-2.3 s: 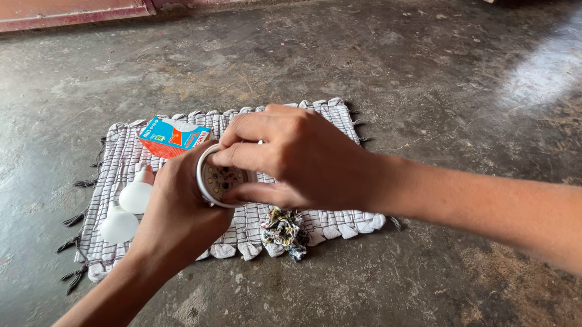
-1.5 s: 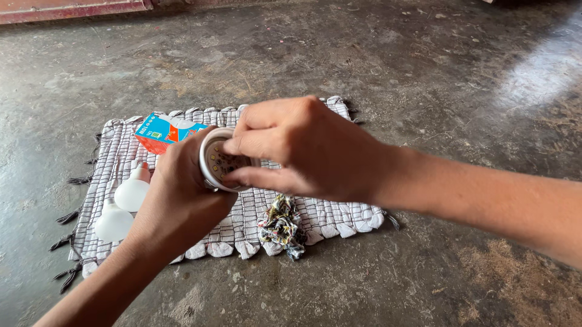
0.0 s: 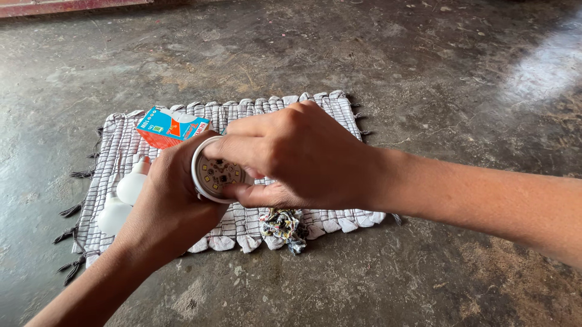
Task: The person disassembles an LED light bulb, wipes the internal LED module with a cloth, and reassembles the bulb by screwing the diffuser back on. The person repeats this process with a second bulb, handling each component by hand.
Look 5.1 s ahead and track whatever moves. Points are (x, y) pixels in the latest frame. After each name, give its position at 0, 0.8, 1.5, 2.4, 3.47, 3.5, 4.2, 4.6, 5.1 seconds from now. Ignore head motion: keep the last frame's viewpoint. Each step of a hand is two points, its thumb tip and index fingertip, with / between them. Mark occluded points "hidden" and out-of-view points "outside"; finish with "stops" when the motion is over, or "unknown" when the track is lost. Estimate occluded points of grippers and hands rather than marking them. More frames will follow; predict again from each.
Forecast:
white LED bulb body: (221, 170) (225, 175) (213, 164) (200, 162) (209, 165) (215, 169) (219, 172) (225, 181) (192, 166)
crumpled multicolored cloth: (285, 229) (285, 229) (285, 229) (285, 229) (285, 229) (285, 229) (285, 229) (283, 207) (237, 178)
left hand: (238, 191)/(233, 169) (248, 202)/(245, 177) (238, 185)/(238, 162) (233, 184)/(233, 157) (243, 184)/(243, 163) (247, 187)/(244, 165) (217, 180)/(230, 153) (224, 187)/(232, 156) (229, 202)/(230, 159)
right hand: (233, 191)/(212, 150) (236, 174)/(248, 146) (209, 161)/(203, 151) (230, 195)/(233, 169) (208, 156)/(206, 145) (206, 155)/(210, 147) (299, 258)/(273, 234) (280, 214)/(282, 206) (230, 175)/(223, 165)

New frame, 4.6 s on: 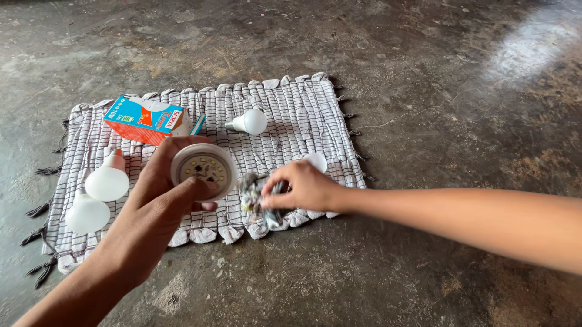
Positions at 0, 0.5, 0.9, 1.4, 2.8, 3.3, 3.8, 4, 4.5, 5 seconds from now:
white LED bulb body: (204, 172) (166, 157) (167, 158) (169, 159) (189, 131) (143, 118) (190, 139) (187, 145) (189, 125) (167, 157)
crumpled multicolored cloth: (260, 198) (182, 166) (120, 184) (152, 163) (190, 77) (158, 88) (226, 137) (224, 136) (232, 164) (250, 154)
left hand: (202, 179)/(210, 145) (209, 194)/(209, 148) (215, 212)/(207, 180) (201, 170)/(181, 150) (158, 137)/(178, 123) (138, 111)/(146, 105) (162, 149)/(175, 135) (193, 164)/(186, 145) (171, 142)/(158, 148) (152, 163)/(143, 176)
right hand: (267, 203)/(270, 195) (206, 165)/(199, 155) (178, 218)/(145, 207) (221, 142)/(191, 148) (178, 80)/(195, 78) (177, 111)/(179, 97) (217, 117)/(219, 110) (214, 132)/(218, 115) (228, 140)/(219, 151) (235, 132)/(225, 138)

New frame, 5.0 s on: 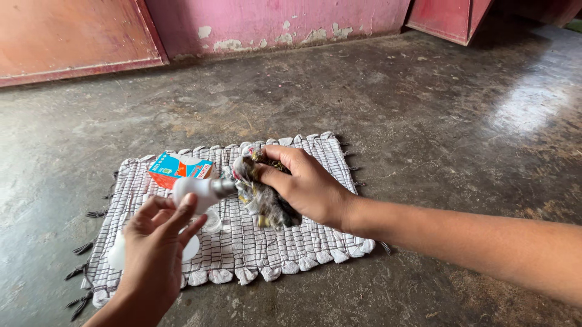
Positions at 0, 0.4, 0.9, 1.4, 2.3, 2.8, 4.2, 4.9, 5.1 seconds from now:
white LED bulb body: (199, 193) (232, 195) (263, 186) (279, 219) (241, 237) (310, 252) stops
white diffuser dome: hidden (321, 218) (321, 218) (321, 218) (295, 205) (251, 209) hidden (269, 183) (263, 191)
crumpled multicolored cloth: (264, 191) (277, 179) (281, 239) (281, 239) (281, 239) (281, 239) (243, 195) (281, 153) (281, 155)
left hand: (188, 198)/(179, 209) (230, 198)/(220, 211) (260, 189)/(251, 194) (280, 215)/(274, 210) (238, 247)/(238, 224) (252, 228)/(245, 216) (264, 205)/(255, 199) (254, 185)/(264, 173) (239, 180)/(245, 182)
right hand: (253, 174)/(245, 179) (285, 158)/(275, 155) (288, 211)/(289, 208) (312, 230)/(313, 200) (292, 207)/(286, 200) (266, 189)/(267, 202) (247, 179)/(244, 183) (289, 155)/(274, 166) (272, 176)/(271, 175)

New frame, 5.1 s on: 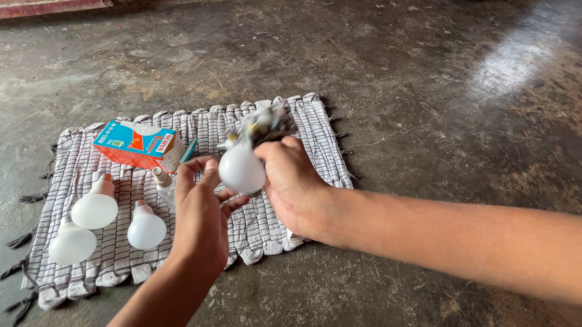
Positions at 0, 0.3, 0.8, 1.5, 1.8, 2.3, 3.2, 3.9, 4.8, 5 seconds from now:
white LED bulb body: (293, 236) (293, 236) (293, 236) (293, 236) (293, 236) (313, 238) (213, 208) (225, 213) (190, 178) (198, 191)
white diffuser dome: (242, 170) (225, 197) (232, 213) (261, 206) (286, 176) (307, 162) (243, 202) (244, 203) (213, 169) (212, 186)
crumpled multicolored cloth: (264, 125) (220, 155) (224, 188) (326, 159) stops
left hand: (211, 158)/(219, 159) (186, 160)/(218, 158) (196, 156)/(230, 170) (246, 181)/(256, 184) (266, 165)/(280, 169) (296, 248)/(328, 223) (240, 232)/(226, 197) (253, 229)/(248, 210) (223, 197)/(213, 177) (234, 209)/(227, 195)
right hand: (252, 152)/(251, 149) (227, 184)/(230, 171) (247, 213)/(236, 224) (294, 175)/(283, 154) (280, 189)/(273, 159) (303, 177)/(305, 154) (236, 229)/(228, 186) (246, 229)/(234, 186) (182, 201)/(184, 142) (178, 206)/(176, 157)

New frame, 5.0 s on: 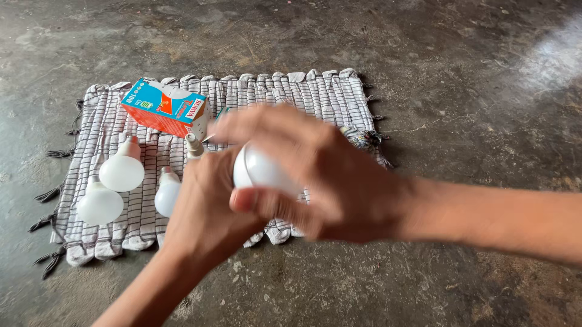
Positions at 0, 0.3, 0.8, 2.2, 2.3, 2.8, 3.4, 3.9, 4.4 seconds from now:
white LED bulb body: (240, 170) (234, 188) (259, 237) (264, 197) (265, 199) (259, 184) (255, 184) (255, 164) (284, 136)
white diffuser dome: (268, 171) (254, 183) (297, 244) (291, 187) (284, 188) (280, 177) (282, 180) (284, 154) (325, 133)
left hand: (273, 191)/(266, 176) (251, 204)/(242, 187) (298, 250)/(293, 218) (285, 215)/(270, 197) (285, 212)/(272, 191) (281, 197)/(270, 176) (277, 201)/(264, 184) (281, 183)/(265, 163) (297, 149)/(288, 117)
right hand: (236, 191)/(226, 134) (236, 136)/(217, 149) (271, 271)/(230, 213) (285, 186)/(275, 172) (278, 191)/(271, 167) (270, 196)/(261, 161) (275, 211)/(255, 163) (273, 146)/(245, 118) (316, 83)/(257, 89)

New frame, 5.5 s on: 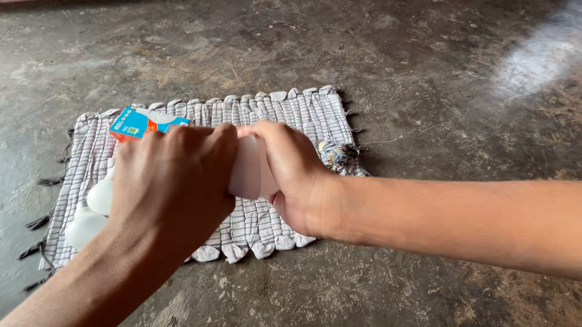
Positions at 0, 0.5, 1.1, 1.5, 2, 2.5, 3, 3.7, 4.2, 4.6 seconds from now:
white LED bulb body: (242, 169) (217, 179) (229, 178) (228, 184) (224, 189) (202, 160) (228, 145) (212, 183) (190, 183) (184, 193)
white diffuser dome: (268, 171) (246, 175) (298, 120) (250, 151) (249, 170) (233, 157) (252, 122) (242, 175) (218, 181) (215, 192)
left hand: (217, 182)/(222, 145) (248, 205)/(237, 164) (258, 197)/(248, 164) (267, 199)/(254, 160) (276, 202)/(254, 154) (252, 184)/(236, 136) (274, 184)/(267, 158) (238, 205)/(226, 157) (235, 196)/(223, 162) (219, 199)/(193, 165)
right hand: (246, 124)/(233, 143) (228, 171)/(228, 145) (297, 126)/(274, 104) (255, 198)/(216, 120) (256, 217)/(215, 145) (231, 203)/(190, 125) (249, 162)/(234, 110) (244, 205)/(228, 147) (230, 225)/(191, 170) (230, 232)/(190, 184)

